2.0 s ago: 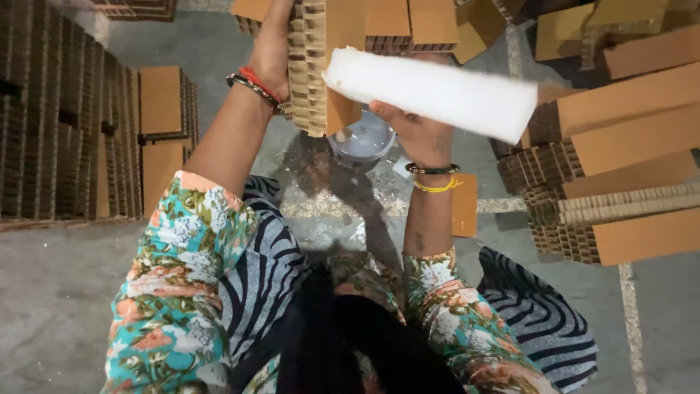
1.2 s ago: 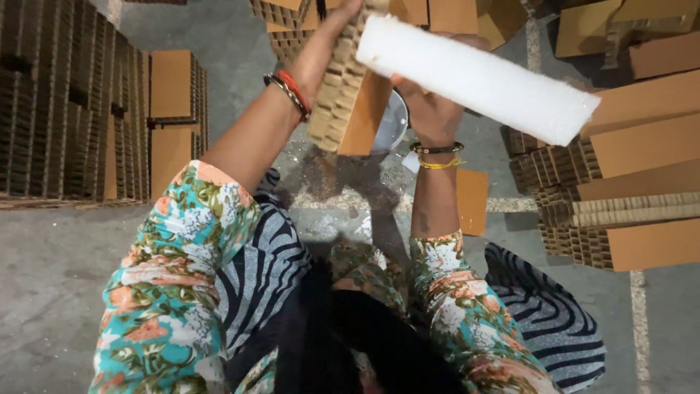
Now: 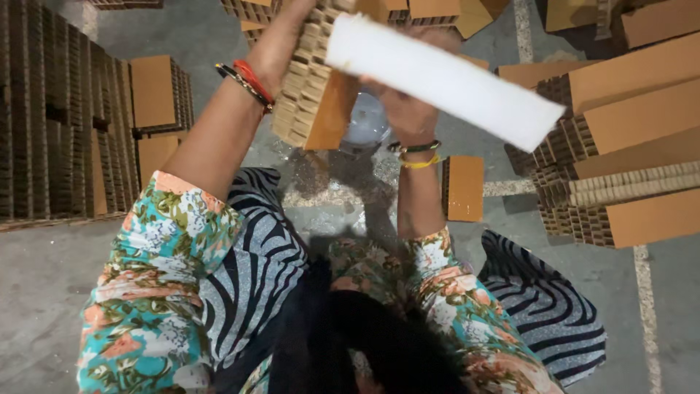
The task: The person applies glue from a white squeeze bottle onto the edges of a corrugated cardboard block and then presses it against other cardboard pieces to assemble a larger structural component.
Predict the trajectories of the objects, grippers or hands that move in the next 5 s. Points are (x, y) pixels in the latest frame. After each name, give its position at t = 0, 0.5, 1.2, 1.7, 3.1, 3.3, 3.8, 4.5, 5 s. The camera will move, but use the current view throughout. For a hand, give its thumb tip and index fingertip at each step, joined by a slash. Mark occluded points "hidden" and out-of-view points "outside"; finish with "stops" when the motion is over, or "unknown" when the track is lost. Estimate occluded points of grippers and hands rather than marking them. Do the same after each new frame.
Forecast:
white foam block: (443, 81) (488, 54) (406, 62) (485, 65) (417, 105) (367, 146) (368, 141) (401, 177) (401, 177)
short honeycomb cardboard block: (319, 79) (338, 76) (272, 37) (349, 87) (309, 53) (314, 50) (360, 56) (376, 18) (465, 52)
left hand: outside/(348, 22) outside/(369, 22) outside (342, 13)/(373, 32) outside outside outside outside outside/(487, 9)
right hand: (364, 78)/(387, 51) (412, 44)/(430, 33) (347, 94)/(359, 85) (412, 55)/(431, 44) (380, 114)/(386, 104) (380, 129)/(373, 116) (369, 132)/(373, 121) (424, 159)/(427, 142) (508, 105)/(467, 79)

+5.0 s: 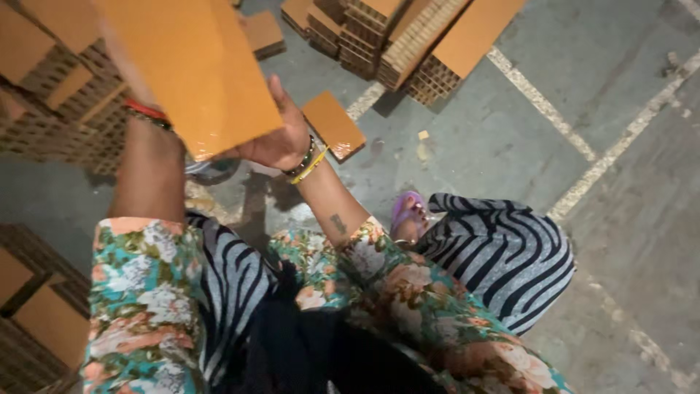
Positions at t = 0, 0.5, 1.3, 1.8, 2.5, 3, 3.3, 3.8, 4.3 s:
short honeycomb cardboard block: (191, 66) (490, 22) outside outside (118, 90) (117, 106) (120, 106) (118, 114) (119, 113)
long honeycomb cardboard strip: (421, 35) (390, 33) (286, 25) outside outside outside outside outside outside
left hand: (99, 2)/(168, 10) (374, 74)/(370, 43) (228, 113)/(200, 76) (119, 164)/(150, 123) (89, 173)/outside (101, 171)/outside (101, 171)/outside (99, 175)/outside (101, 171)/outside
right hand: (278, 76)/(217, 88) (491, 65)/(457, 12) (439, 87)/(388, 23) (302, 112)/(253, 65) (174, 172)/(160, 87) (163, 174)/(152, 93) (163, 174)/(151, 96) (163, 184)/(144, 106) (166, 181)/(152, 108)

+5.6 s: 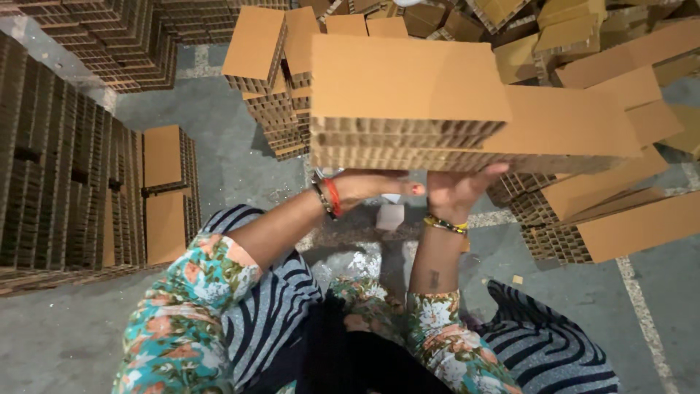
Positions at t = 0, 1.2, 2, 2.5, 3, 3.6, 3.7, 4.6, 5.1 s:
short honeycomb cardboard block: (405, 88) (412, 63) (418, 65) (384, 43) (300, 70) hidden hidden (307, 50) (307, 50)
long honeycomb cardboard strip: (492, 151) (427, 139) (436, 146) (412, 117) (367, 95) (386, 100) (381, 101) (362, 84) (368, 85)
short honeycomb cardboard block: (465, 243) (465, 243) (465, 243) (465, 243) (465, 243) (479, 190) (490, 180) (465, 191) (468, 186)
left hand: (411, 188)/(420, 190) (431, 159)/(434, 130) (439, 159)/(439, 127) (409, 124)/(405, 100) (367, 110)/(358, 86) (362, 121)/(364, 83) (361, 123)/(359, 80) (351, 96)/(359, 84) (356, 93)/(358, 94)
right hand: (504, 170)/(484, 121) (455, 165)/(487, 56) (465, 163)/(491, 64) (495, 173)/(527, 42) (522, 142)/(533, 137) (447, 227)/(484, 225) (460, 209)/(492, 204) (455, 209)/(461, 203) (469, 214)/(442, 204)

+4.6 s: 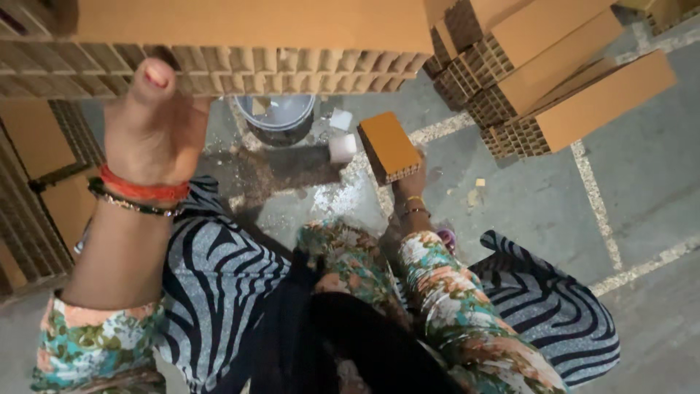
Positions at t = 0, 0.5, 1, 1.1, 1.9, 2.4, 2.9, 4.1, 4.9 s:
short honeycomb cardboard block: (31, 15) (31, 16) (25, 11) (21, 11) outside outside outside hidden hidden
long honeycomb cardboard strip: (175, 49) (187, 50) (178, 50) (175, 51) (166, 67) (76, 48) (120, 78) (168, 75) (167, 75)
short honeycomb cardboard block: (389, 146) (395, 136) (385, 135) (383, 136) (622, 54) hidden hidden (188, 133) (190, 141)
left hand: (155, 79)/(179, 48) (166, 71)/(181, 64) (156, 63)/(186, 29) (157, 64)/(182, 25) (206, 83)/(199, 48) (256, 90)/(243, 48) (297, 109)/(285, 75) (286, 100)/(279, 65) (289, 100)/(279, 60)
right hand: (397, 149)/(403, 140) (413, 149)/(385, 143) (421, 150)/(385, 143) (420, 149)/(381, 142) (569, 125)/(547, 9) (530, 46)/outside (431, 108)/outside (444, 60)/(447, 1) (445, 49)/(447, 14)

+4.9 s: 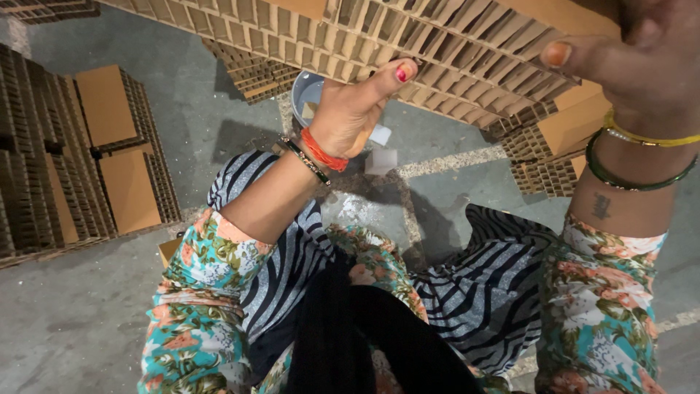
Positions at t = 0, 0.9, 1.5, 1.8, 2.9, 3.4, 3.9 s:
short honeycomb cardboard block: hidden hidden hidden hidden hidden outside (46, 118)
long honeycomb cardboard strip: (312, 44) (313, 42) (325, 44) (307, 207) (328, 96) (77, 146) (98, 144)
short honeycomb cardboard block: (476, 31) (468, 27) (476, 37) (307, 84) (236, 64) (65, 195) (106, 183)
left hand: (399, 77)/(396, 44) (401, 71)/(393, 33) (361, 58)/(364, 28) (344, 62)/(375, 34) (256, 220)/(134, 161) (124, 234)/(47, 262) (150, 207)/(99, 231)
right hand: (554, 39)/(558, 12) (547, 48)/(569, 13) (552, 34)/outside outside (360, 49)/(298, 18) (342, 188)/(320, 141) (376, 153)/(375, 118)

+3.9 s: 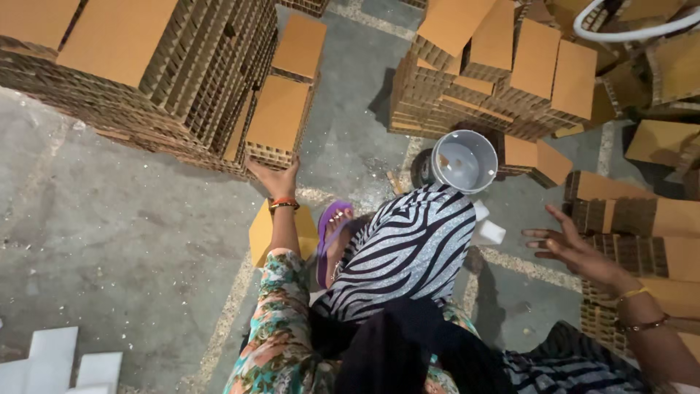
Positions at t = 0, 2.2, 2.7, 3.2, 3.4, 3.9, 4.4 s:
white foam block: (489, 233) (549, 249) (490, 152) (553, 152) (544, 175) (511, 184) (513, 191)
short honeycomb cardboard block: (300, 46) (327, 48) stops
long honeycomb cardboard strip: (295, 83) (324, 95) stops
short honeycomb cardboard block: (278, 115) (295, 126) stops
short honeycomb cardboard block: (451, 24) hidden (483, 19) (538, 78) (572, 114) (544, 121) (511, 117)
left hand: (297, 155)/(247, 149) (485, 47)/(469, 25) (514, 32)/outside unknown
right hand: (547, 240)/(547, 207) (557, 240)/(550, 239) (491, 160)/(509, 149) (562, 160)/(570, 156) (564, 182)/(553, 177) (515, 194)/(525, 184) (520, 199)/(515, 194)

